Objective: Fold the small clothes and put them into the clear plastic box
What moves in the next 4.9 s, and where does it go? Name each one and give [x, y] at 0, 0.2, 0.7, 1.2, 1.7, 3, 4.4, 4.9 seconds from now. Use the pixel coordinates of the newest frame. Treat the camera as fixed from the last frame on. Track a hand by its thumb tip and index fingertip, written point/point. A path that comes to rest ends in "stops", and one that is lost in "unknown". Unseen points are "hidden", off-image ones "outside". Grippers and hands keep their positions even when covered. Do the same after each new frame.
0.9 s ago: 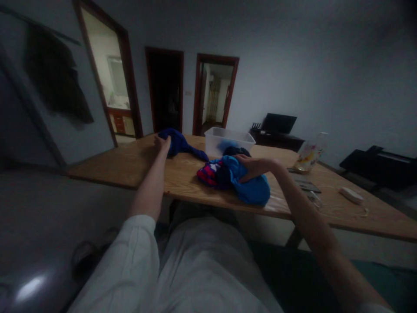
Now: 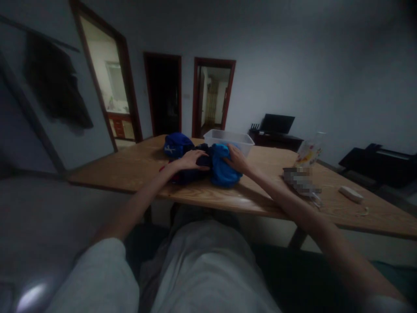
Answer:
light blue garment with orange patch: [225, 168] [227, 168] [230, 174] [240, 177] [238, 179] [238, 180] [239, 179] [239, 176]
left hand: [206, 167]/[208, 157] [200, 164]/[204, 153] [231, 161]/[228, 160] [231, 163]/[227, 168] [226, 164]/[226, 167] [227, 161]/[226, 164] [229, 159]/[224, 163] [237, 164]/[233, 158]
right hand: [221, 157]/[222, 148] [227, 156]/[226, 154] [234, 153]/[236, 162] [234, 157]/[237, 161] [228, 158]/[231, 165] [225, 163]/[229, 166] [242, 167]/[247, 169] [239, 146]/[236, 149]

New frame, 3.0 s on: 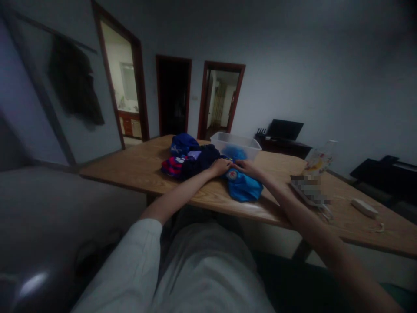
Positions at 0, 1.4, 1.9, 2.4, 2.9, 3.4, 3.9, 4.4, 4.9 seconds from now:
left hand: [233, 164]/[232, 167] [235, 162]/[230, 166] [243, 167]/[239, 161] [235, 161]/[234, 156] [237, 163]/[235, 156] [235, 159]/[235, 154] [233, 159]/[235, 154] [236, 160]/[236, 153] [239, 163]/[236, 157]
right hand: [231, 166]/[235, 169] [248, 170]/[253, 173] [246, 150]/[243, 152] unknown

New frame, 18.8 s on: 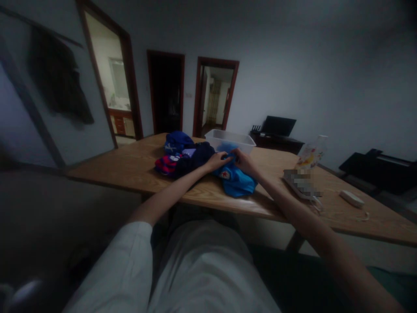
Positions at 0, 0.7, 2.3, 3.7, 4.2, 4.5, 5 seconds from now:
light blue garment with orange patch: [237, 177] [236, 176] [237, 175] [236, 169] stops
right hand: [233, 161]/[230, 154] [231, 154]/[232, 159] [230, 161]/[229, 154] [233, 156]/[232, 151] [235, 155]/[235, 149] [235, 155]/[235, 150] [238, 154]/[238, 150]

